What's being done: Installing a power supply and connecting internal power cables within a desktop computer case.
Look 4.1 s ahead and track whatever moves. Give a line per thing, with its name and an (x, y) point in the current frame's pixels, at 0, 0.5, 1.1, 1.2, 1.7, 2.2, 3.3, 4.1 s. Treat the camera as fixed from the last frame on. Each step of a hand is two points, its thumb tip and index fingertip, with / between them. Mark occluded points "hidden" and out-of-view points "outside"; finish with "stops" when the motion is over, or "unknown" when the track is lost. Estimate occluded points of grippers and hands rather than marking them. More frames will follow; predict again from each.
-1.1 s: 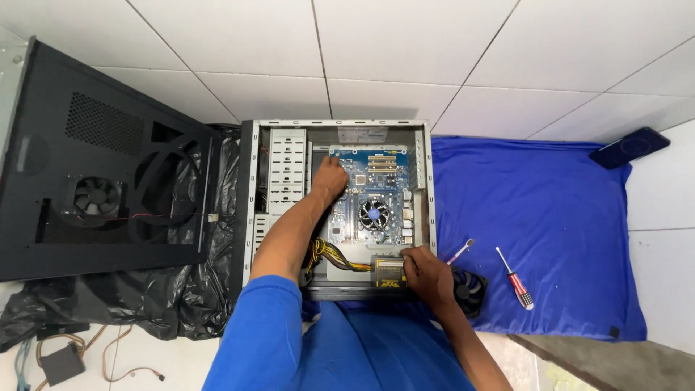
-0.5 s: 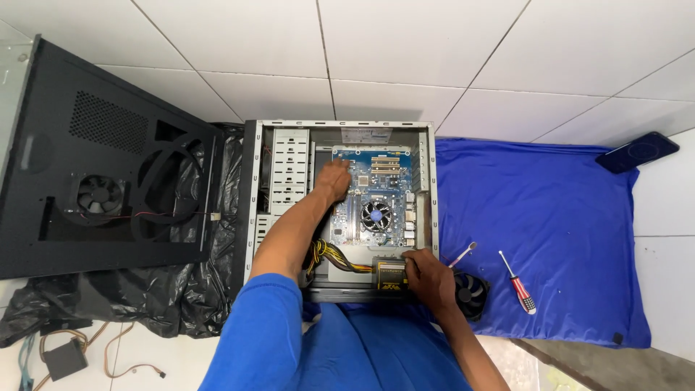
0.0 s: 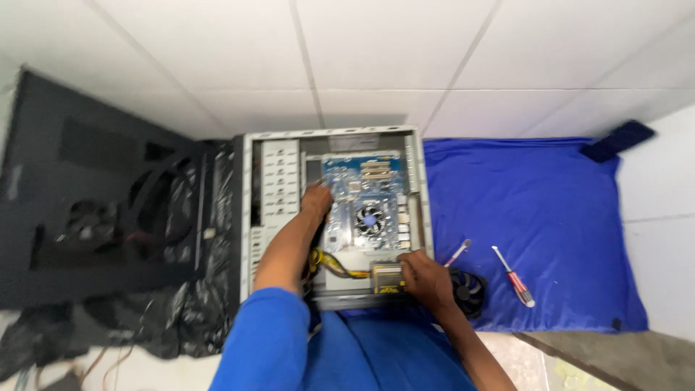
black computer case fan: (467, 293) (465, 294) (478, 293) (492, 294) (549, 302) (429, 319) (362, 272) (353, 286)
pink and white toothbrush: (458, 253) (458, 253) (458, 253) (458, 253) (458, 253) (458, 253) (458, 253) (475, 258)
left hand: (324, 197)/(322, 201) (330, 224)/(332, 221) (345, 282)/(353, 278) (354, 286)/(363, 281) (394, 295)/(403, 286) outside/(402, 244) (337, 255)/(361, 234) (305, 266)/(359, 230)
right hand: (405, 262)/(398, 260) (479, 276)/(484, 268) (501, 298)/(506, 297) (516, 299)/(522, 296) (559, 300)/(579, 289) (427, 359)/(444, 363) (471, 263)/(471, 251) (483, 272)/(471, 259)

